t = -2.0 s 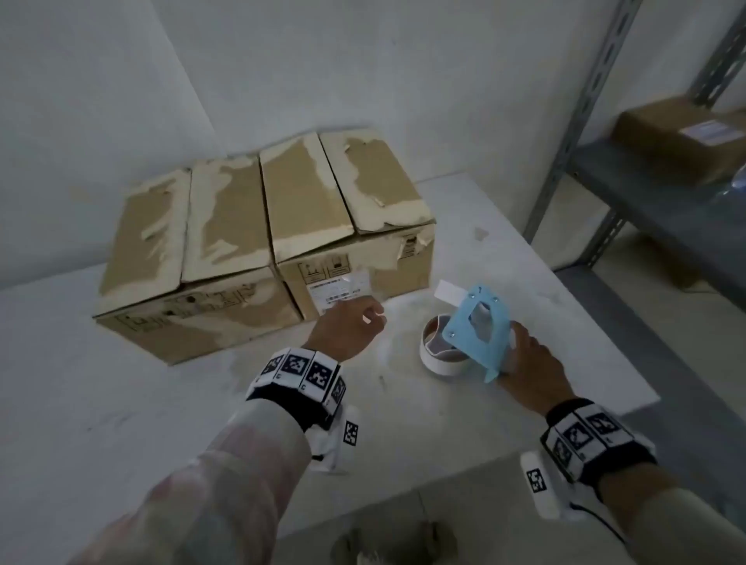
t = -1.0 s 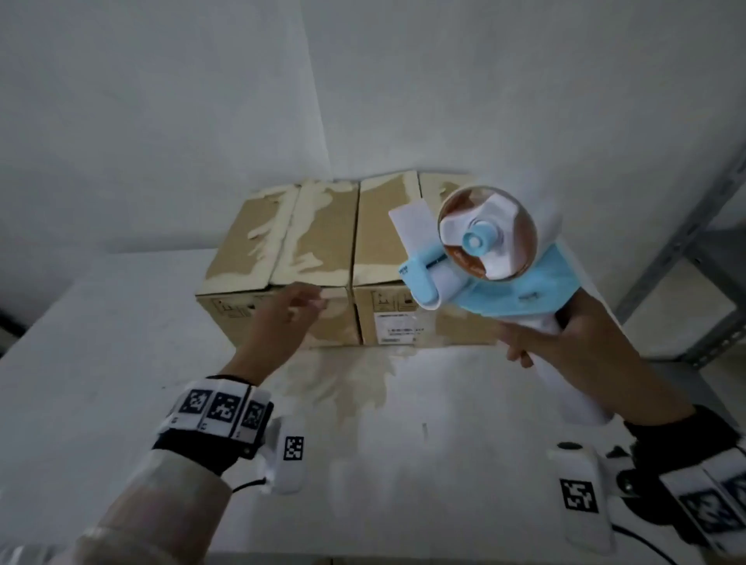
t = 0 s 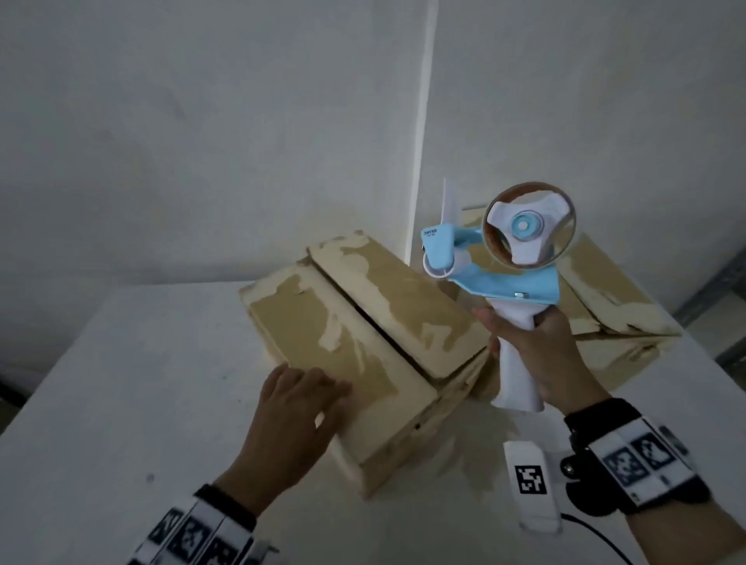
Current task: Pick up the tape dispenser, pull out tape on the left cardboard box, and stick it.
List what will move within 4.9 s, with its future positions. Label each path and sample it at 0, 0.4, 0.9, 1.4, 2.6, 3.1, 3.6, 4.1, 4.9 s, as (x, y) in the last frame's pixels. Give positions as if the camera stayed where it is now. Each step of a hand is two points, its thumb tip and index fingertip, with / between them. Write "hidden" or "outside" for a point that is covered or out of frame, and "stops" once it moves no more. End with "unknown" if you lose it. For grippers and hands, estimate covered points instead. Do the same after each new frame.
blue and white tape dispenser: (509, 262) (462, 302) (521, 312) (480, 290) (393, 300) (371, 313) (368, 312) (369, 312) (358, 308)
worn cardboard box with peeled top: (371, 350) (348, 370) (384, 399) (377, 392) stops
left hand: (341, 394)/(345, 402) (262, 320)/(232, 301) (282, 360)/(256, 338) (363, 296)/(366, 318) (254, 281)/(253, 290) (257, 300)/(259, 308) (275, 332)/(282, 340) (273, 363)/(274, 367) (287, 336)/(298, 301)
right hand: (481, 312)/(490, 304) (438, 350)/(443, 336) (492, 366)/(496, 355) (438, 359)/(448, 330) (401, 361)/(407, 316) (384, 354)/(396, 319) (372, 353)/(386, 324) (373, 360)/(392, 325) (371, 349)/(377, 319)

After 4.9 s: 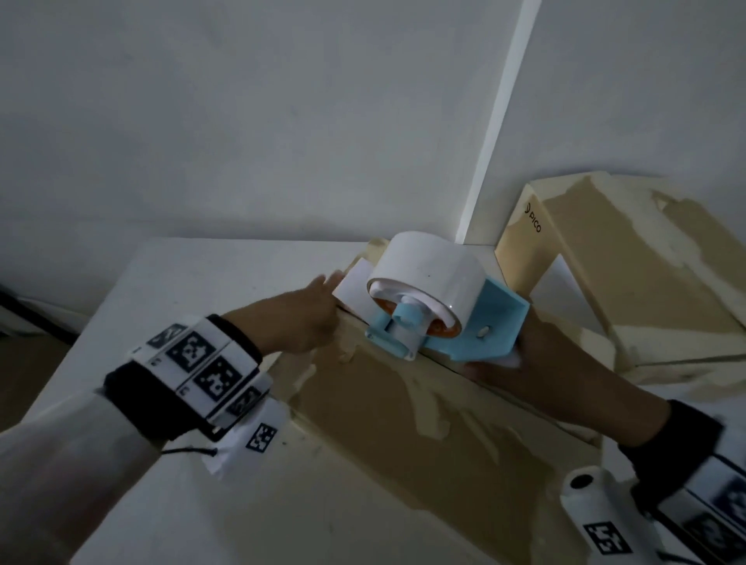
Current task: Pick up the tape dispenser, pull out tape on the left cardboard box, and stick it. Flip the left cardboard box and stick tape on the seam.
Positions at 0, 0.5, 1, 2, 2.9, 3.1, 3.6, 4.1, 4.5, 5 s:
blue and white tape dispenser: (437, 305) (429, 303) (589, 378) (713, 465) (725, 489) (730, 496) (713, 487) (700, 502) (738, 517) (738, 517)
worn cardboard box with peeled top: (434, 402) (434, 402) (434, 402) (434, 402) (434, 402) (434, 402) (434, 402) (434, 402) (450, 394) (431, 373)
left hand: (336, 318)/(347, 276) (357, 330)/(353, 310) (353, 324)/(350, 286) (625, 482)/(520, 359) (623, 481)/(522, 358) (626, 483)/(522, 358) (624, 454)/(521, 355) (658, 480)/(542, 357) (454, 368)/(438, 303) (388, 308)/(344, 263)
right hand: (457, 363)/(458, 319) (460, 357)/(449, 333) (624, 438)/(667, 477) outside outside outside outside outside (649, 523)/(660, 413) (547, 493)/(583, 422)

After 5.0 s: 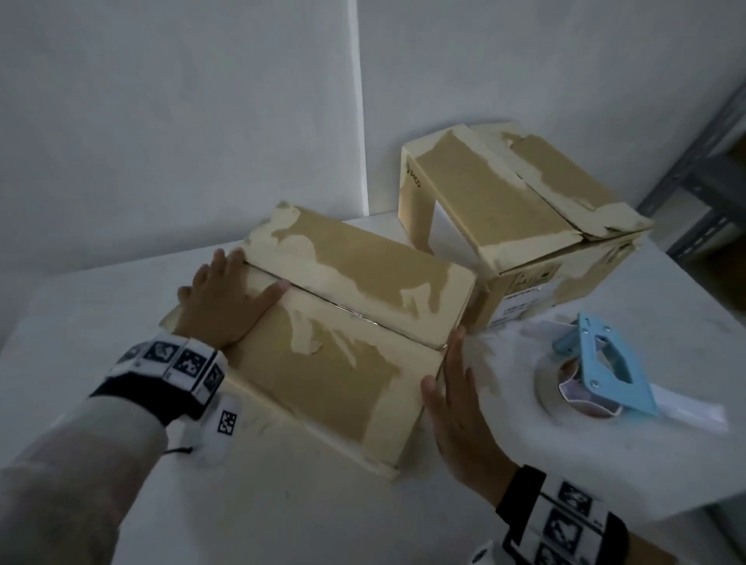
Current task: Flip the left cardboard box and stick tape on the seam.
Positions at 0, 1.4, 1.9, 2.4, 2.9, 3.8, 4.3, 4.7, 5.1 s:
blue and white tape dispenser: (600, 375) (587, 377) (585, 367) (563, 358) (547, 289) (462, 237) (438, 256) (420, 289) (441, 298)
worn cardboard box with peeled top: (338, 326) (378, 296) stops
left hand: (287, 278)/(243, 250) (343, 312)/(305, 276) (372, 314)/(338, 293) (374, 316)/(343, 296) (378, 316)/(361, 300) (351, 287)/(374, 295) (346, 320)/(354, 320) (319, 346)/(327, 344) (299, 369)/(301, 376)
right hand: (425, 383)/(455, 325) (573, 363)/(575, 334) (650, 400)/(637, 342) (634, 403)/(633, 347) (580, 363)/(611, 330) (487, 308)/(471, 303) (463, 326)/(455, 309) (441, 365)/(440, 335) (467, 370)/(449, 322)

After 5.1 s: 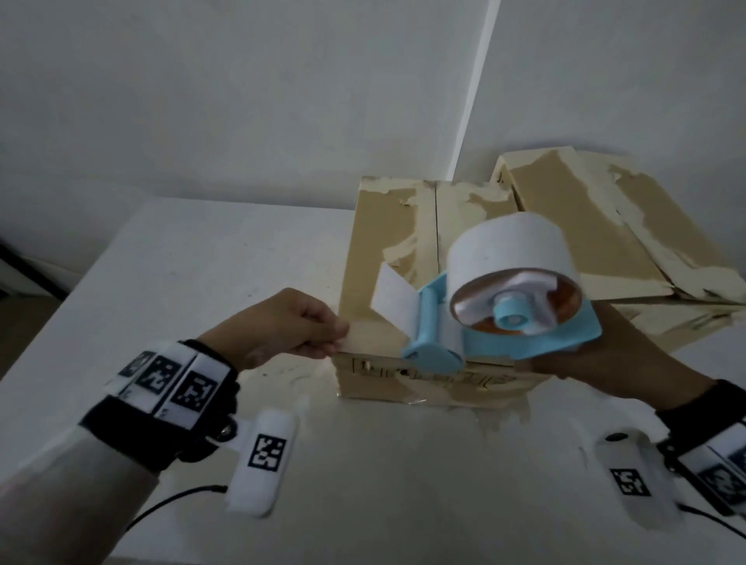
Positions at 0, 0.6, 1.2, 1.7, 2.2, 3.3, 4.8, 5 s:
blue and white tape dispenser: (501, 309) (475, 326) (466, 332) (465, 334) (469, 329) (444, 316) (684, 360) (656, 360)
left hand: (351, 331)/(351, 338) (329, 327)/(330, 343) (326, 338)/(328, 356) (333, 346)/(324, 368) (360, 328)/(357, 328) (361, 323)/(358, 323) (355, 309)/(353, 313) (353, 310)/(348, 311)
right hand: (516, 378)/(509, 329) (494, 380)/(493, 334) (489, 388)/(476, 341) (493, 393)/(471, 336) (481, 380)/(471, 333) (469, 362)/(461, 329) (652, 417)/(671, 410) (644, 412)/(653, 403)

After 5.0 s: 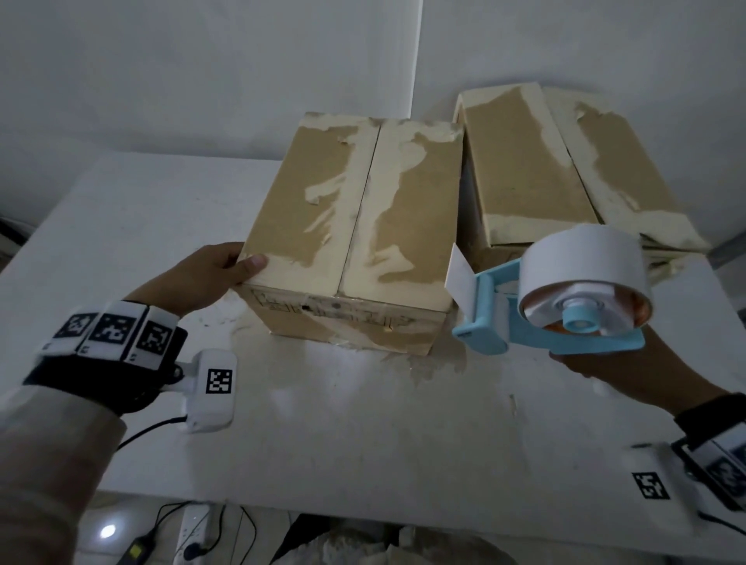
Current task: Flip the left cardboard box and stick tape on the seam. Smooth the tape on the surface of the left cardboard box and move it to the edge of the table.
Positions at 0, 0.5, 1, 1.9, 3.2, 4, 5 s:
blue and white tape dispenser: (565, 303) (567, 303) (612, 318) (596, 359) (474, 327) stops
left hand: (267, 255)/(271, 259) (446, 353)/(439, 322) (440, 358)/(441, 304) (440, 346)/(451, 301) (236, 268)/(250, 246) (318, 307)/(327, 282) (256, 287)/(239, 249)
right hand: (557, 357)/(560, 346) (541, 357)/(558, 363) (572, 375)/(576, 339) (586, 406)/(614, 407) (426, 329)/(452, 289) (341, 303)/(359, 290) (425, 314)/(459, 300)

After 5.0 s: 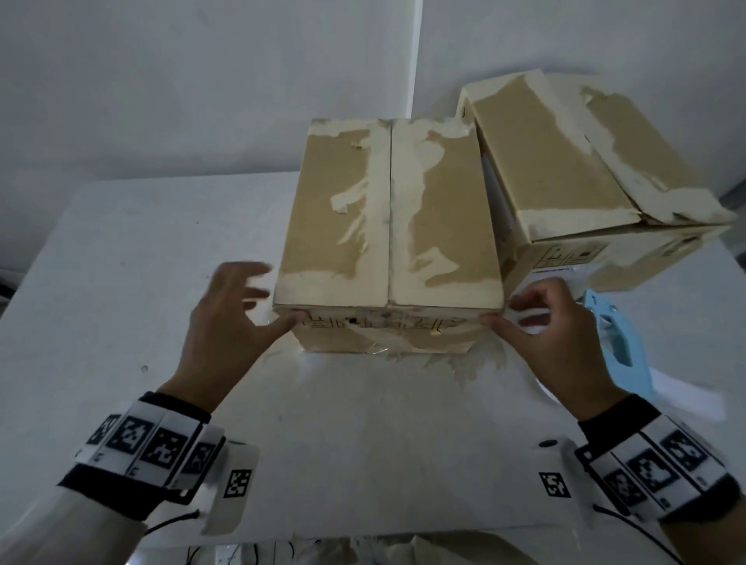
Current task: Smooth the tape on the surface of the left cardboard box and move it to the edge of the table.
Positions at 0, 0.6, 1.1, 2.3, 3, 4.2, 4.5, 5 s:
worn cardboard box with peeled top: (390, 233) (390, 233) (384, 222) (385, 220) (348, 244) (339, 280) (328, 296) (322, 318)
left hand: (300, 314)/(276, 276) (273, 322)/(280, 322) (286, 295)/(289, 264) (298, 319)/(282, 269) (220, 271)/(234, 248) (194, 261)/(157, 241) (246, 215)/(231, 195) (290, 239)/(282, 183)
right hand: (481, 320)/(510, 300) (493, 314)/(511, 320) (474, 295)/(474, 281) (460, 303)/(462, 253) (383, 374)/(390, 329) (436, 268)/(474, 205) (433, 280)/(459, 213) (450, 289)/(466, 210)

